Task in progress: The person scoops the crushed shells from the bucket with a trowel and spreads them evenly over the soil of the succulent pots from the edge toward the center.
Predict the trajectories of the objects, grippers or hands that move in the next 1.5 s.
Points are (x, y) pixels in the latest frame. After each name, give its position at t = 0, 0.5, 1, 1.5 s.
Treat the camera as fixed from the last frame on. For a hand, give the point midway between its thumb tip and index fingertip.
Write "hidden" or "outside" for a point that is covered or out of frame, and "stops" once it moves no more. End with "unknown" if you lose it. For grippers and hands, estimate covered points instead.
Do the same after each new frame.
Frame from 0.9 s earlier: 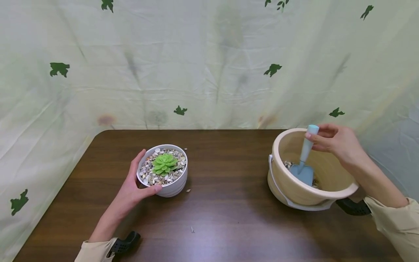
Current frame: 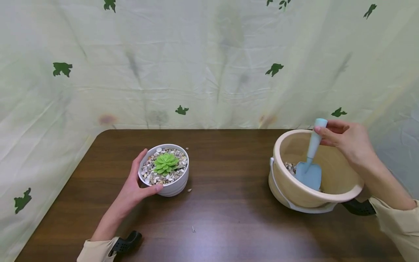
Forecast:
light blue plastic trowel: (310, 157) (306, 165) (307, 167) hidden
right hand: (307, 129) (302, 133) (300, 136) unknown

